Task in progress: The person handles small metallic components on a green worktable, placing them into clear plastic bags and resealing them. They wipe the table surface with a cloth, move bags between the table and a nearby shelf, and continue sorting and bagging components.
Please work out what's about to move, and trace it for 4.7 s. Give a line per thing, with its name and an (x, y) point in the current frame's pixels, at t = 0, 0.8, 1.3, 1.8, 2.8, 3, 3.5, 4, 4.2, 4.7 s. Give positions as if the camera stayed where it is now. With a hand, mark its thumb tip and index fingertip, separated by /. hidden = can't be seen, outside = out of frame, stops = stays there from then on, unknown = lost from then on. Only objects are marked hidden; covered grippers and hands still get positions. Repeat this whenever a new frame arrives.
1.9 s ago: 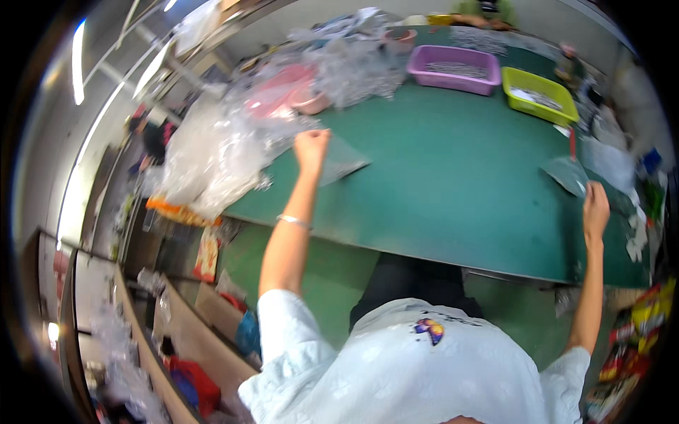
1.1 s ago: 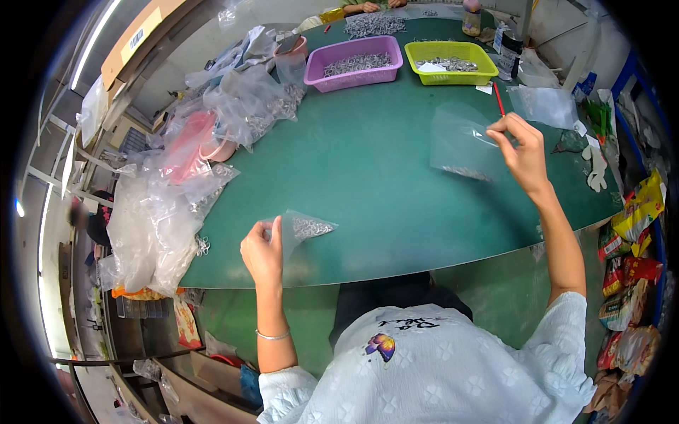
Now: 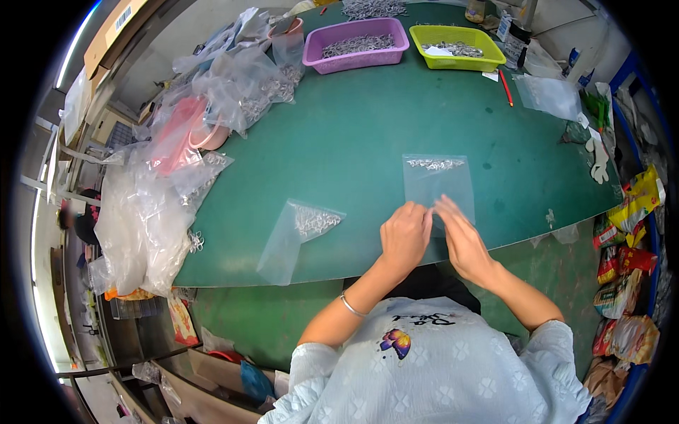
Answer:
small metal hook: hidden hidden (448, 222) (449, 222) (457, 241) (459, 244) (458, 246) hidden hidden hidden
left hand: (432, 213)/(425, 216) (441, 217)/(438, 215) (437, 210)/(433, 207) (437, 207)/(432, 206) (449, 246)/(451, 234) (450, 248)/(454, 238) (440, 238)/(436, 221) (439, 229)/(436, 224) (443, 230)/(440, 226) (447, 230)/(443, 228)
right hand: (447, 234)/(440, 212) (442, 193)/(440, 184) (451, 227)/(451, 217) (452, 226)/(455, 218) (467, 244)/(470, 234) (468, 249)/(472, 237) (466, 248)/(467, 242) (455, 226)/(456, 221) (445, 201)/(444, 187) (433, 176)/(432, 171)

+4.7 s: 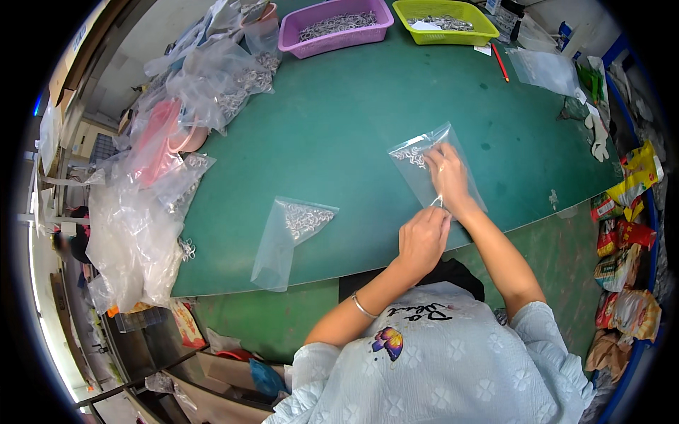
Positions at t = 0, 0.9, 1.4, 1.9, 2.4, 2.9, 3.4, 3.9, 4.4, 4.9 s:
small clear bag with a dense heap of metal parts: (291, 234) (291, 234) (291, 234) (291, 234) (291, 234) (303, 232) (552, 174) (659, 271) hidden hidden
small clear bag with a few metal hooks: (435, 170) (445, 176) (444, 174) (448, 183) (422, 158) (470, 158) (631, 279) (640, 350) hidden hidden
left hand: (448, 219)/(444, 217) (437, 206)/(433, 202) (437, 204)/(432, 200) (450, 169)/(449, 173) (267, 312)/(233, 291) (291, 258)/(285, 241) (526, 186)/(527, 189) (664, 258)/(663, 255) unknown
right hand: (428, 160)/(427, 155) (459, 217)/(456, 209) (459, 215)/(459, 203) (468, 209)/(483, 168) (439, 162)/(440, 161) (494, 174)/(495, 192) (604, 277)/(600, 292) (624, 347)/(618, 352) (618, 388)/(615, 388) unknown

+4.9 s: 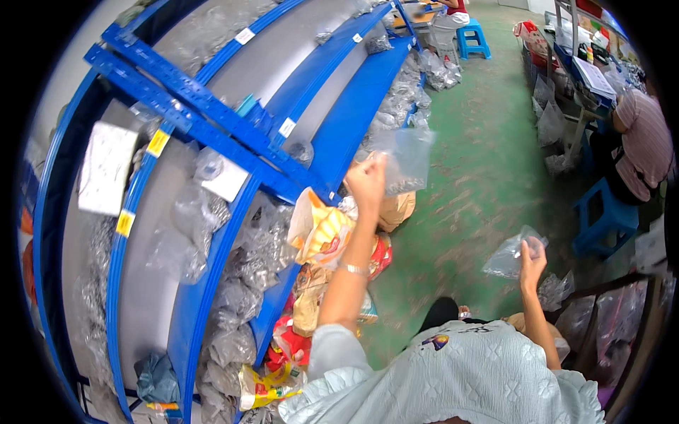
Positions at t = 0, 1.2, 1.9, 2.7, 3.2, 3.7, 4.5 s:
small clear bag with a dense heap of metal parts: (403, 161) (377, 19) (330, 36) (334, 25) (334, 25) hidden hidden
small clear bag with a few metal hooks: (515, 255) (422, 23) (433, 36) (432, 33) (476, 21) (529, 34) (587, 60)
left hand: (384, 157)/(381, 170) (366, 16)/(368, 19) (317, 36)/(319, 38) (389, 10)/(389, 8) (471, 27)/(474, 35) (526, 34)/(530, 42) (589, 56)/(593, 62)
right hand: (526, 241)/(525, 241) (415, 14)/(416, 18) (434, 29)/(436, 33) (441, 27)/(440, 32) (486, 19)/(491, 25) (530, 45)/(527, 48) (581, 94)/(580, 96)

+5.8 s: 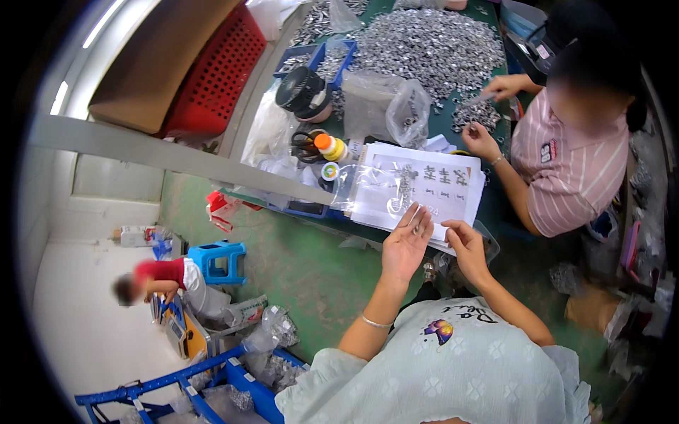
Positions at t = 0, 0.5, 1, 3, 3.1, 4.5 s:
left hand: (407, 225)/(414, 204) (434, 244)/(443, 216) (412, 201)/(407, 186) (377, 405)/(379, 398) (381, 407)/(384, 399) (574, 400)/(576, 396)
right hand: (448, 232)/(442, 226) (442, 257)/(445, 241) (439, 271)/(437, 259) (379, 413)/(378, 407) (383, 415)/(384, 408) (572, 409)/(576, 408)

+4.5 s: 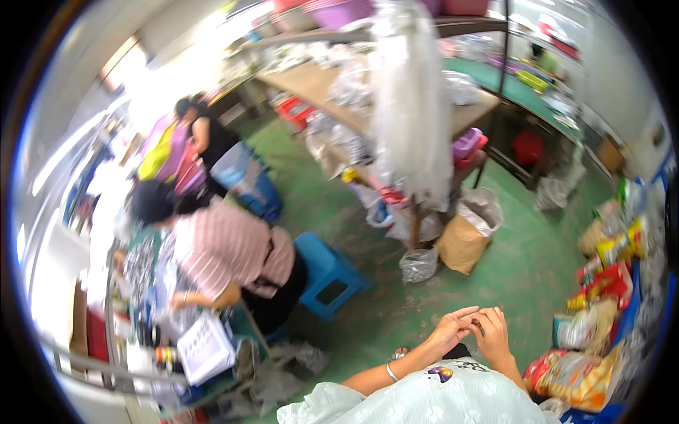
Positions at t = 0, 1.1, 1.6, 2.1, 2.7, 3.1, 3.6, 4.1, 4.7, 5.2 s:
left hand: (472, 318)/(479, 309) (569, 152)/(569, 155) (538, 110)/(539, 113) (490, 65)/(491, 66) (478, 42)/(478, 42) (478, 53)/(478, 54) (480, 55)/(482, 54) (483, 54)/(484, 50) (484, 129)/(485, 132) (472, 144)/(472, 148)
right hand: (475, 325)/(477, 319) (571, 155)/(572, 152) (549, 109)/(549, 106) (531, 102)/(531, 102) (522, 109)/(523, 111) (520, 102)/(521, 104) (522, 103)/(523, 106) (521, 102)/(520, 103) (515, 110)/(514, 112) (517, 118)/(517, 120)

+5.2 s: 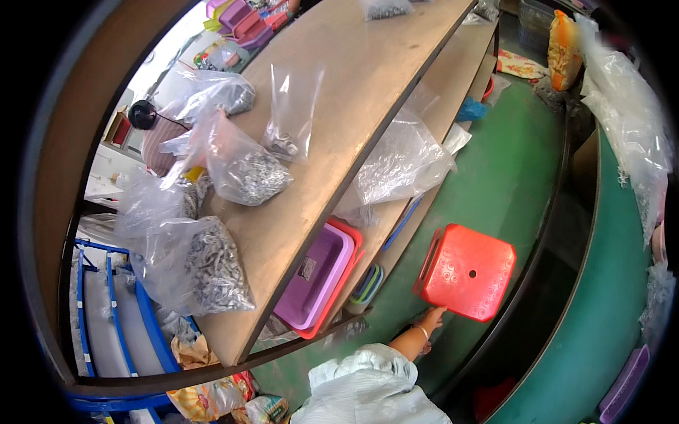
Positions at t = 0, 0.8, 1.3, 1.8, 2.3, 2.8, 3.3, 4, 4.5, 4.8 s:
red plastic stool: (468, 272) (500, 208) (525, 174) stops
left hand: (445, 307)/(443, 309) (483, 249)/(482, 247) (485, 256)/(489, 255) (474, 167)/(481, 165) (460, 138)/(466, 135) (476, 106)/(477, 104) (457, 2)/outside outside outside outside
right hand: (448, 410)/(449, 408) (453, 393)/(453, 392) (501, 315)/(499, 314) (501, 225)/(498, 224) (497, 195)/(494, 195) (516, 166)/(513, 166) (543, 164)/(541, 164) (542, 161)/(540, 164) (537, 157)/(535, 159) (536, 155)/(534, 158)

